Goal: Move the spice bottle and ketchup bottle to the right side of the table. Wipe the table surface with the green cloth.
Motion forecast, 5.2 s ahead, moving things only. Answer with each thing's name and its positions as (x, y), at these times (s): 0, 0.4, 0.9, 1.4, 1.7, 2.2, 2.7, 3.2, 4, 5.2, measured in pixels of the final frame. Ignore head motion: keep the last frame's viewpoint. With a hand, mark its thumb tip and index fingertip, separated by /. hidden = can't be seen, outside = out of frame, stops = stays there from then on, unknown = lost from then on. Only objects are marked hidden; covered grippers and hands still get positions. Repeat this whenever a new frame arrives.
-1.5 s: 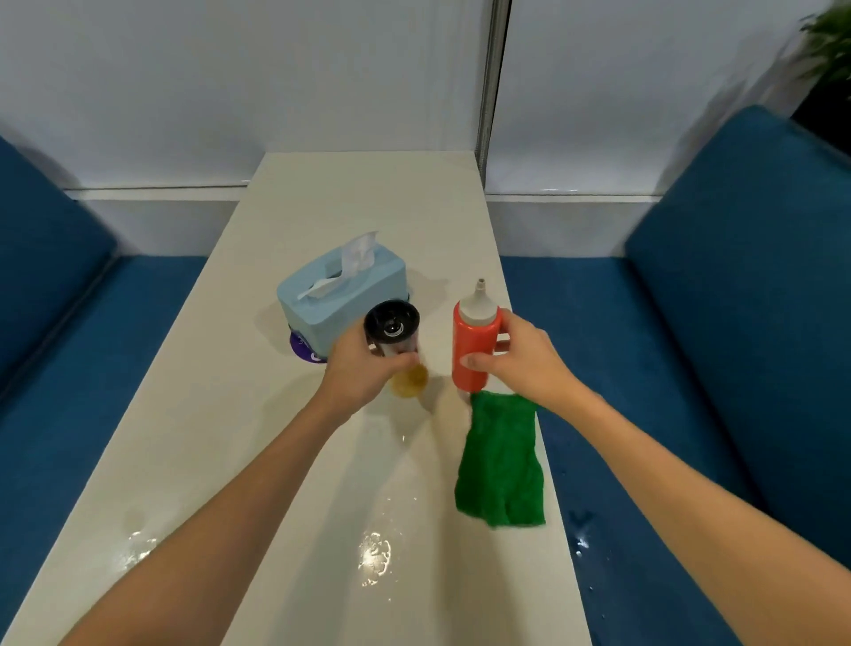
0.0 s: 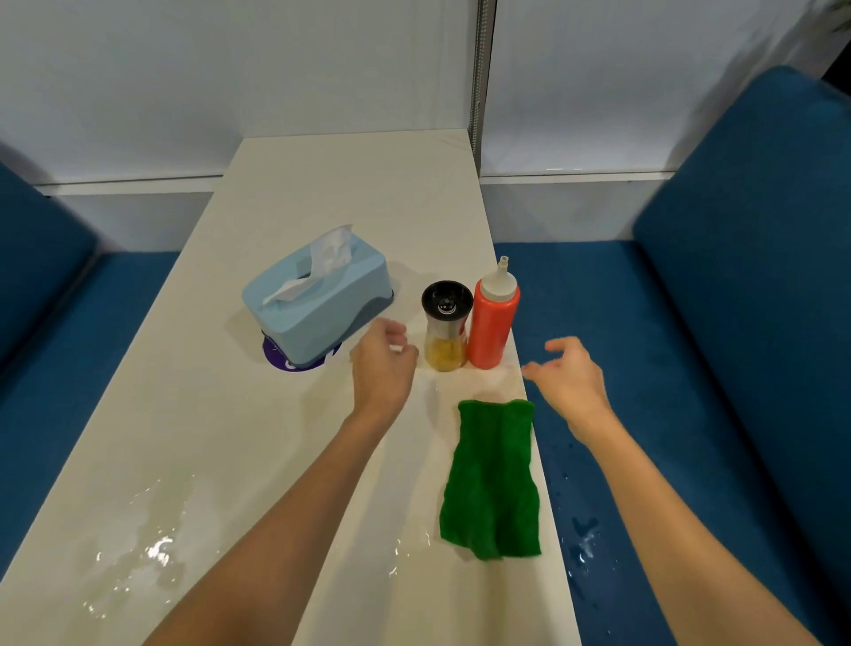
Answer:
green cloth: (492, 478) (491, 487) (495, 458) (505, 454) (447, 464) (456, 451) (470, 471) (453, 498) (427, 482) (410, 487)
left hand: (409, 347)/(402, 328) (474, 448)/(450, 453) (382, 447)/(372, 420) (321, 471)/(310, 432) (320, 474)/(310, 435) (319, 473)/(308, 433) (287, 483)/(279, 441) (284, 488)/(273, 446) stops
right hand: (525, 364)/(550, 342) (492, 444)/(523, 408) (457, 423)/(481, 400) (481, 425)/(482, 400) (420, 437)/(424, 412) (429, 421)/(438, 398) (445, 440)/(440, 410) (426, 473)/(410, 441) (401, 461)/(382, 431) (384, 470)/(365, 439)

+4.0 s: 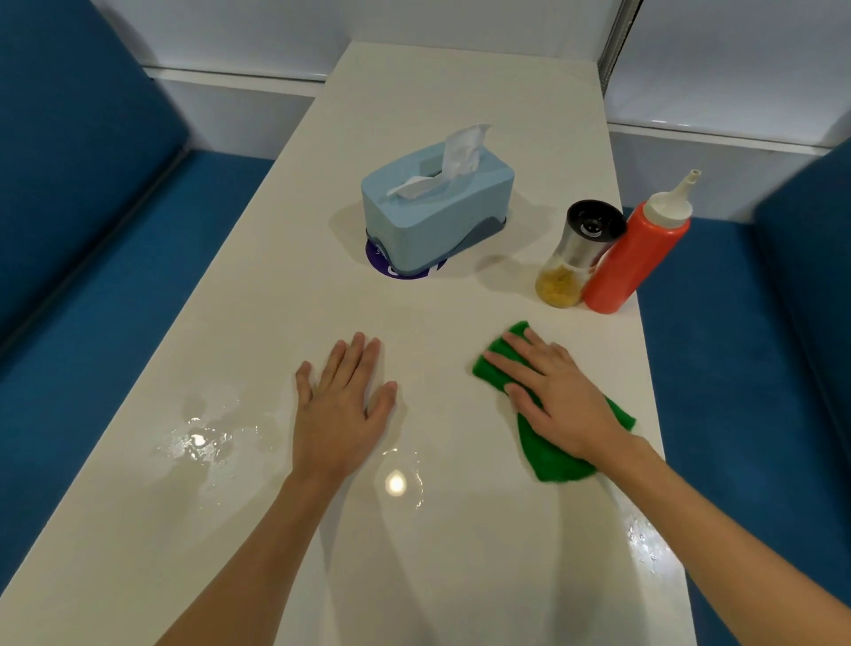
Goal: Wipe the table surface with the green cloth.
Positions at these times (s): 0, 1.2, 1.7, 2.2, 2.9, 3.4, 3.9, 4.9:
green cloth: (551, 404) (534, 405) (553, 382) (473, 372) (427, 381) (425, 354) (432, 348) (337, 310)
left hand: (386, 384)/(372, 343) (381, 384)/(373, 342) (381, 385)/(374, 343) (381, 383)/(373, 340) (367, 381)/(363, 343) (350, 367)/(341, 329) (448, 342)/(441, 308) (364, 286)/(329, 256)
right hand: (511, 382)/(489, 351) (493, 387)/(471, 354) (519, 355)/(505, 323) (441, 349)/(435, 318) (393, 358)/(379, 327) (394, 323)/(389, 293) (475, 299)/(470, 272) (451, 312)/(458, 276)

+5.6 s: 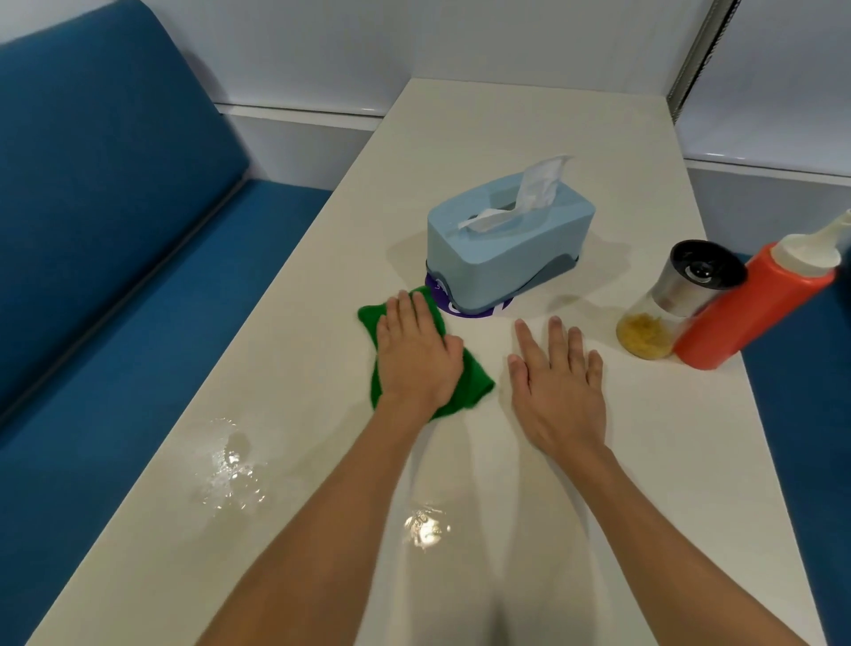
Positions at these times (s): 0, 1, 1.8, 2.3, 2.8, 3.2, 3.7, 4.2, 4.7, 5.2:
green cloth: (420, 356) (350, 371) (309, 309) (273, 346) (288, 366) (302, 331) (265, 363) (351, 436) (418, 380) (409, 378)
left hand: (444, 332)/(411, 296) (380, 354)/(371, 305) (336, 290)/(319, 256) (301, 329)/(301, 284) (321, 347)/(319, 303) (333, 310)/(310, 276) (297, 340)/(279, 301) (394, 419)/(398, 359) (452, 356)/(431, 311) (442, 352)/(408, 314)
right hand: (518, 357)/(526, 317) (518, 353)/(528, 317) (477, 344)/(510, 310) (476, 346)/(507, 312) (477, 347)/(508, 312) (476, 346)/(509, 313) (537, 371)/(556, 327) (565, 396)/(587, 355) (565, 395)/(587, 355) (649, 423)/(662, 379)

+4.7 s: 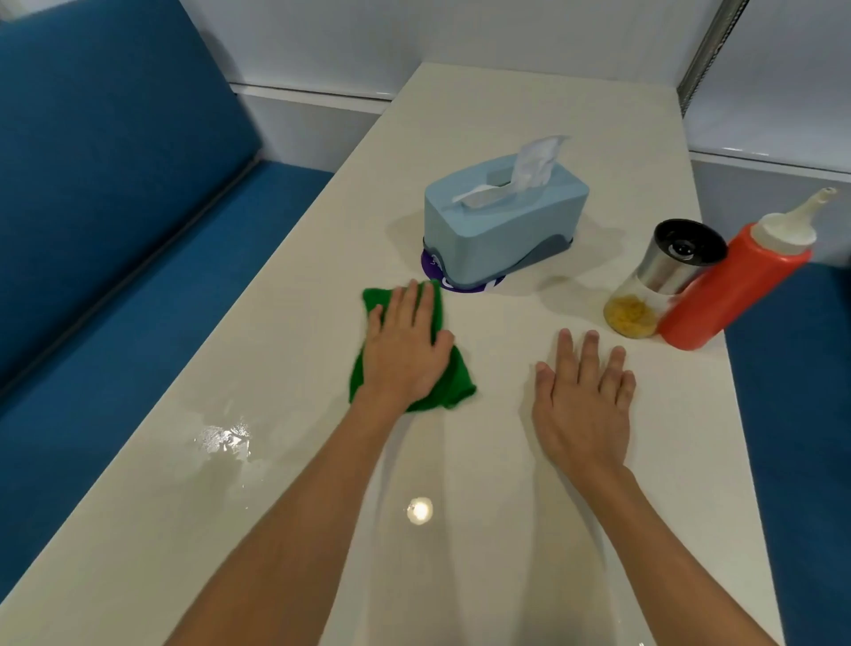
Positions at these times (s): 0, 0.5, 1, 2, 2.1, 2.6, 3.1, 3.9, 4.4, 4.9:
green cloth: (408, 349) (400, 346) (427, 412) (522, 385) (562, 398) (603, 458) (684, 457) (623, 540) (617, 450) (658, 478)
left hand: (442, 326)/(424, 284) (433, 322)/(402, 286) (469, 397)/(455, 337) (558, 363)/(522, 317) (598, 377)/(560, 326) (519, 404)/(504, 363) (521, 414)/(505, 370) (454, 435)/(447, 388) (455, 436)/(446, 388) (340, 458)/(336, 408)
right hand: (548, 367)/(572, 331) (626, 395)/(643, 356) (630, 399)/(648, 356) (715, 420)/(708, 375) (725, 415)/(718, 371) (562, 405)/(592, 364) (641, 406)/(659, 361) (566, 497)/(560, 450) (566, 405)/(583, 359) (603, 433)/(608, 401)

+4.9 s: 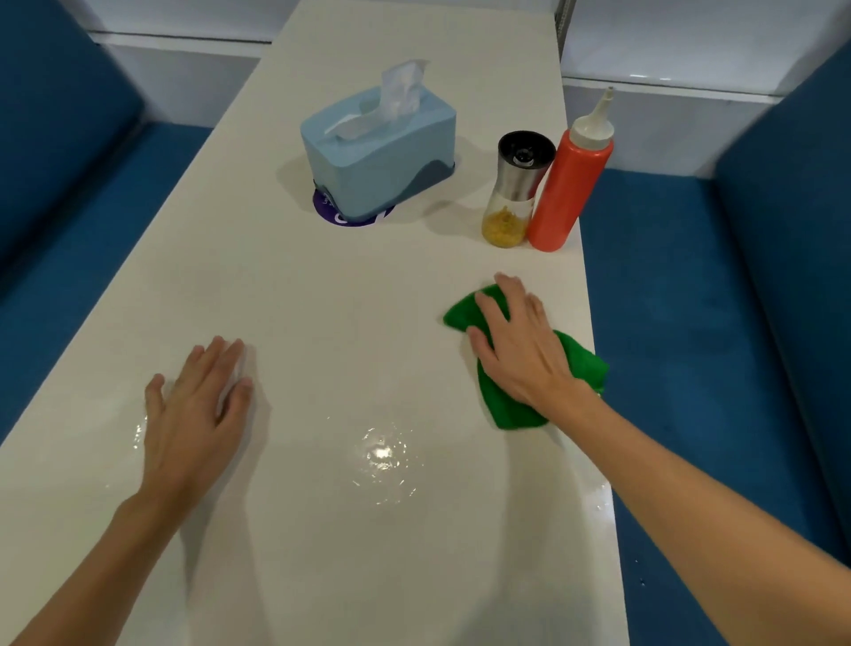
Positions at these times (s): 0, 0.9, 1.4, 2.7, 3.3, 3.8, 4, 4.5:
green cloth: (523, 357) (402, 319) (403, 365) (295, 422) (263, 396) (308, 309) (216, 359) (254, 305)
left hand: (241, 380)/(237, 343) (152, 401)/(148, 359) (137, 412)/(136, 365) (129, 413)/(132, 366) (132, 412)/(136, 365) (86, 415)/(84, 373) (84, 417)/(83, 374) (79, 417)/(76, 373)
right hand: (476, 328)/(484, 303) (349, 298)/(361, 260) (350, 361)/(345, 311) (239, 428)/(221, 386) (198, 394)/(192, 352) (253, 291)/(265, 259) (151, 358)/(150, 318) (196, 296)/(199, 263)

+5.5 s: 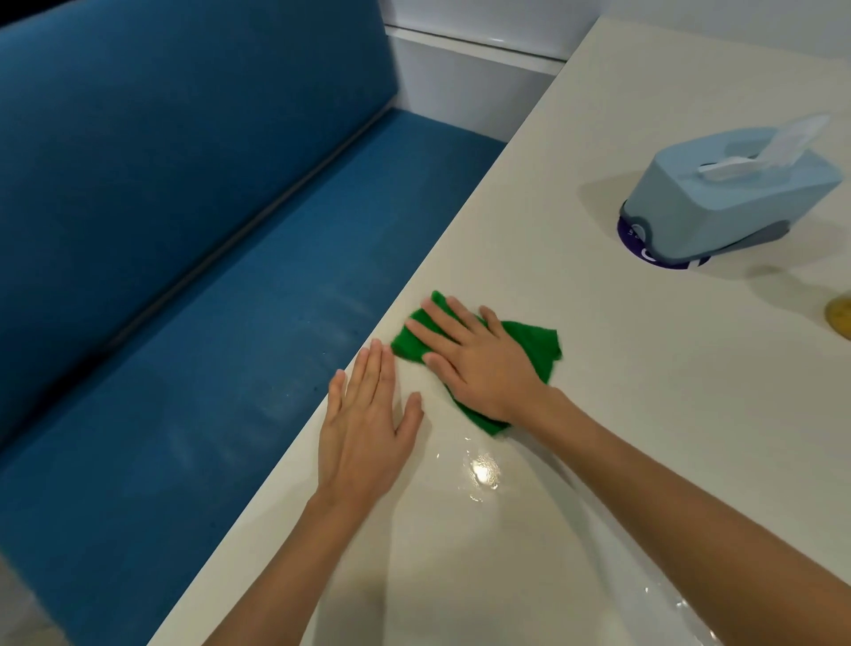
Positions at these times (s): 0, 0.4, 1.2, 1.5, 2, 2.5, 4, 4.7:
green cloth: (479, 361) (495, 306) (515, 393) (423, 362) (437, 406) (455, 364) (561, 428) (575, 427)
left hand: (410, 392)/(382, 347) (413, 393)/(384, 345) (571, 374)/(550, 334) (474, 338)/(473, 301) (492, 392)/(503, 351) (508, 343)/(502, 302) (621, 412)/(617, 362) (639, 410)/(623, 358)
right hand: (429, 354)/(414, 322) (449, 286)/(448, 255) (603, 340)/(606, 304) (600, 343)/(603, 305) (601, 344)/(604, 304) (600, 343)/(602, 304) (714, 396)/(720, 352) (715, 394)/(722, 351)

